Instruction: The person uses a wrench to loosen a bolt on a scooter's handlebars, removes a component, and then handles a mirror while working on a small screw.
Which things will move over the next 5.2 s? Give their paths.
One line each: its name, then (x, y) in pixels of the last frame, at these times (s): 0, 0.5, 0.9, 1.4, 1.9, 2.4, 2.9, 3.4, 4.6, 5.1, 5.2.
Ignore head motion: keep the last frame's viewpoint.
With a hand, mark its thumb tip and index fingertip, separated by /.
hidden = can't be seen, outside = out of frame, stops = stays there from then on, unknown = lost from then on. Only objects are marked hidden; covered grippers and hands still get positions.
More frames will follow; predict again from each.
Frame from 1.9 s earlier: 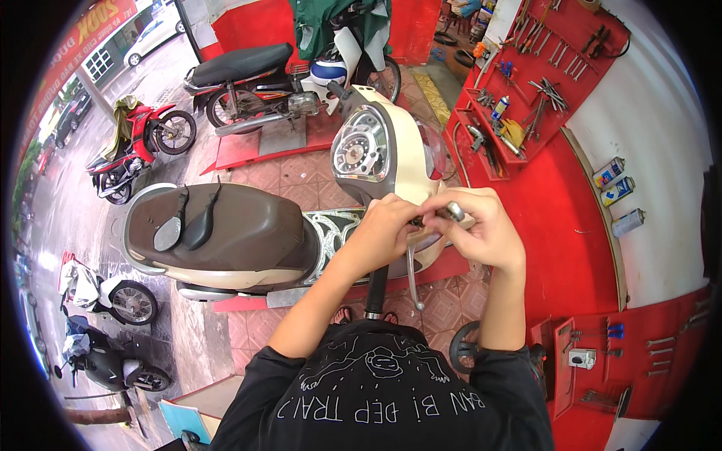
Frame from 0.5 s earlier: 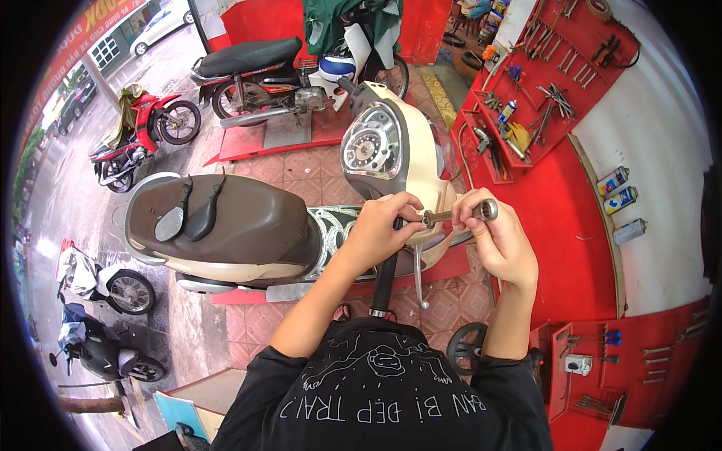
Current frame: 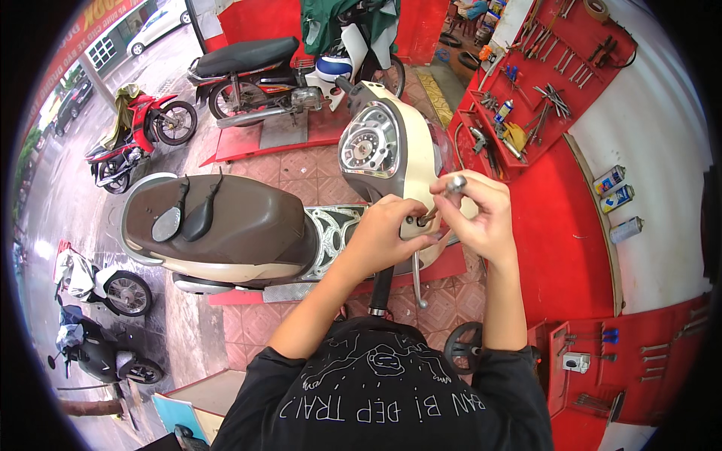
silver combination wrench: (444, 201) (453, 192) (465, 219) (495, 237) (447, 253) (449, 231) (431, 258) (422, 260) (429, 251) (454, 233) (453, 233)
left hand: (430, 240)/(424, 212) (422, 228)/(427, 207) (427, 230)/(426, 209) (424, 232)/(424, 210) (420, 248)/(434, 212) (427, 234)/(432, 214) (419, 232)/(424, 209) (408, 231)/(425, 209) (416, 232)/(425, 208) stops
right hand: (439, 200)/(435, 187) (469, 175)/(463, 153) (472, 210)/(478, 198) (502, 226)/(497, 220) (433, 223)/(426, 242) (437, 225)/(429, 242) (427, 261)/(418, 264) (423, 263)/(403, 253) (430, 268)/(432, 240) (465, 241)/(445, 219) (463, 240)/(443, 221)

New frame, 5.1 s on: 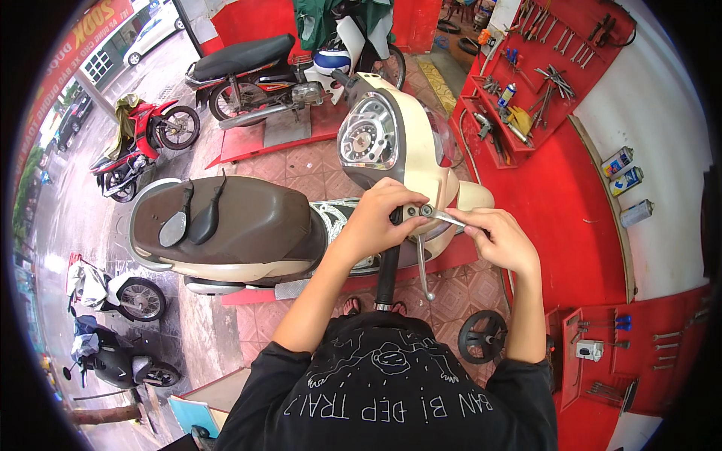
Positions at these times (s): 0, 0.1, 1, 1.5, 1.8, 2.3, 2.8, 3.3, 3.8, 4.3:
silver combination wrench: (458, 222) (458, 222) (457, 226) (459, 218) (443, 243) (460, 218) (444, 243) (422, 255) (419, 257) (463, 232)
right hand: (470, 230)/(448, 209) (469, 229)/(447, 210) (456, 242)/(449, 221) (470, 224)/(453, 212) (449, 255)/(445, 232) (474, 223)/(457, 209) (448, 255)/(445, 233) (416, 272)/(427, 238) (411, 279)/(426, 239) (471, 238)/(459, 224)

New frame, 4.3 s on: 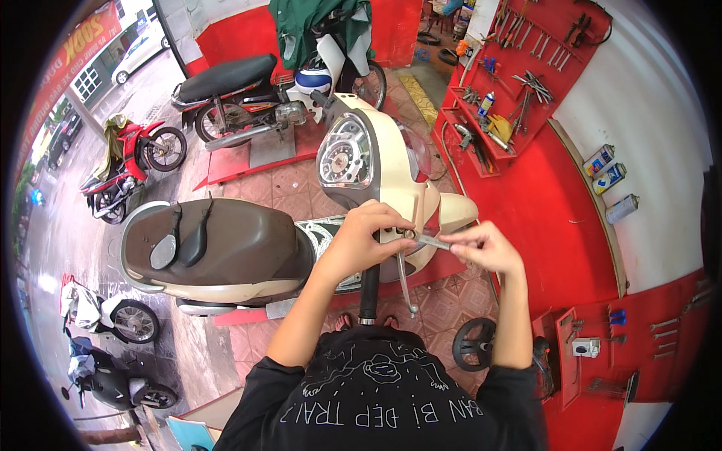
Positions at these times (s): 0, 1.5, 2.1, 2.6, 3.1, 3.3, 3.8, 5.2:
silver combination wrench: (443, 245) (438, 238) (429, 257) (435, 243) (440, 226) (438, 234) (438, 225) (442, 225)
left hand: (410, 246)/(412, 223) (402, 241)/(404, 210) (400, 236)/(405, 218) (403, 243)/(404, 205) (404, 236)/(404, 216) stops
right hand: (452, 249)/(439, 237) (448, 242)/(430, 233) (431, 270)/(420, 245) (443, 247)/(426, 236) (447, 228)/(429, 224) (447, 236)/(428, 231) (448, 226)/(428, 223) (452, 226)/(432, 223)

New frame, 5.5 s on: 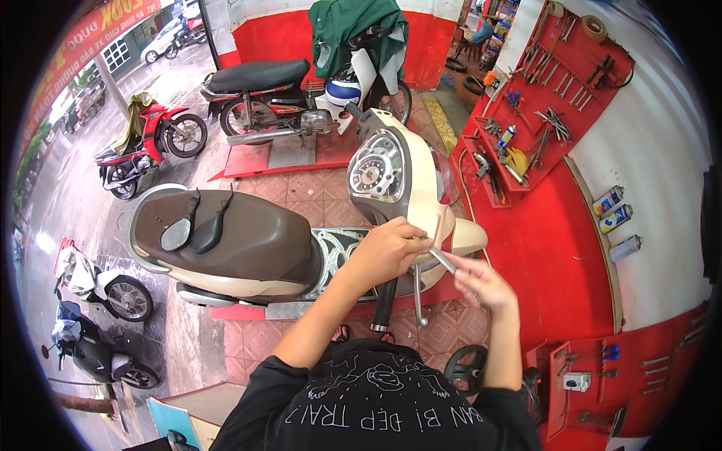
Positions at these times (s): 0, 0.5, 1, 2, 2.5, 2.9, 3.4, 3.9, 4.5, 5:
silver combination wrench: (452, 268) (423, 280) (456, 259) (419, 283) (458, 257) (453, 250) (431, 285) (462, 275) (478, 252) (486, 257)
left hand: (421, 253)/(429, 243) (417, 249)/(434, 234) (420, 252)/(430, 236) (412, 253)/(430, 235) (423, 255)/(427, 231) (424, 254)/(427, 240) (419, 258)/(433, 245) (432, 257)/(443, 236) (442, 256)/(444, 245) (446, 258)/(444, 253)
right hand: (454, 273)/(442, 253) (419, 289)/(428, 257) (464, 259)/(447, 249) (414, 303)/(428, 266) (462, 258)/(446, 247) (461, 251)/(445, 245) (429, 295)/(436, 268) (468, 283)/(460, 266) (489, 252)/(476, 250) (493, 256)/(482, 255)

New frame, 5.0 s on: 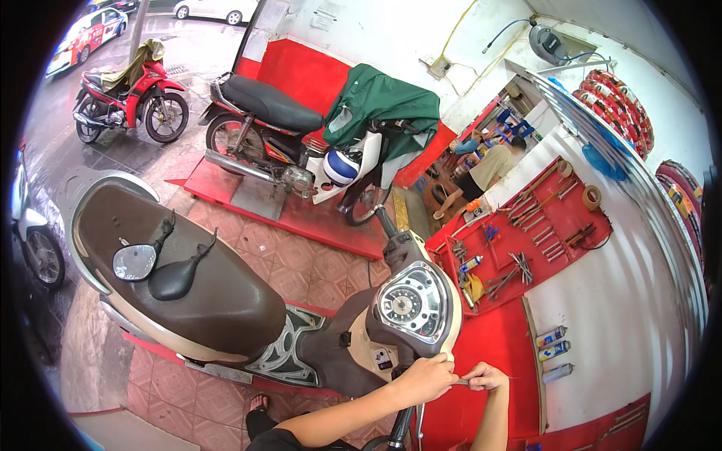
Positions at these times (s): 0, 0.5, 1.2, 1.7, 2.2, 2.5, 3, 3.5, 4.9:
silver combination wrench: (464, 382) (454, 401) (433, 403) (449, 390) (443, 375) (444, 374) (419, 406) (421, 406) (448, 375)
left hand: (447, 386)/(446, 382) (442, 387)/(445, 383) (434, 383)/(453, 373) (439, 388)/(447, 370) (432, 381)/(438, 372) (429, 380)/(434, 372) (426, 387)/(442, 371) (430, 383)/(438, 365) (432, 380)/(434, 371)
right hand: (471, 382)/(460, 380) (458, 404)/(447, 390) (431, 406)/(441, 385) (455, 394)/(443, 382) (451, 376)/(437, 370) (451, 379)/(439, 372) (416, 417)/(406, 401) (415, 417)/(405, 415) (450, 378)/(440, 379)

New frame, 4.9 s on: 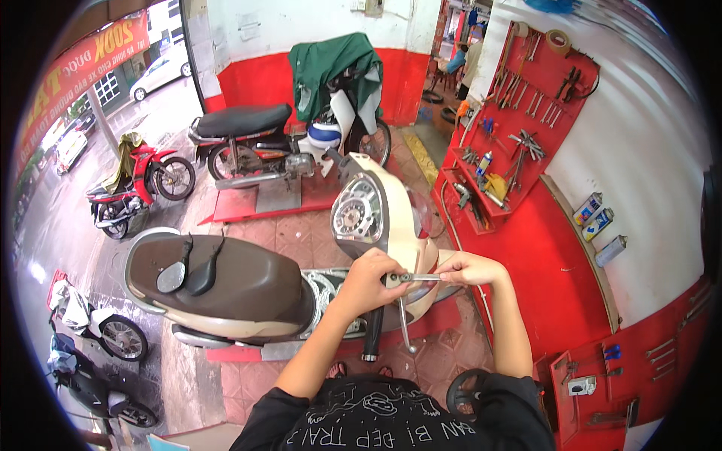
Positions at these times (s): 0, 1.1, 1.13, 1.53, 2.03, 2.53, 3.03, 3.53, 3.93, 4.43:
silver combination wrench: (434, 277) (456, 277) (455, 280) (442, 293) (437, 299) (432, 270) (429, 284) (402, 316) (374, 311) (372, 308)
left hand: (401, 285)/(398, 274) (410, 286)/(408, 265) (409, 285)/(408, 266) (405, 288)/(406, 271) (407, 290)/(406, 266) (405, 285)/(403, 266) (404, 287)/(402, 273) (395, 292)/(403, 272) (369, 311)/(370, 290) (362, 333)/(360, 314)
right hand: (435, 280)/(428, 285) (457, 279)/(439, 281) (457, 280)/(439, 283) (442, 293)/(428, 298) (437, 304)/(431, 300) (434, 274)/(430, 269) (433, 288)/(429, 282) (397, 324)/(396, 300) (375, 306)/(354, 311) (374, 318)/(366, 318)

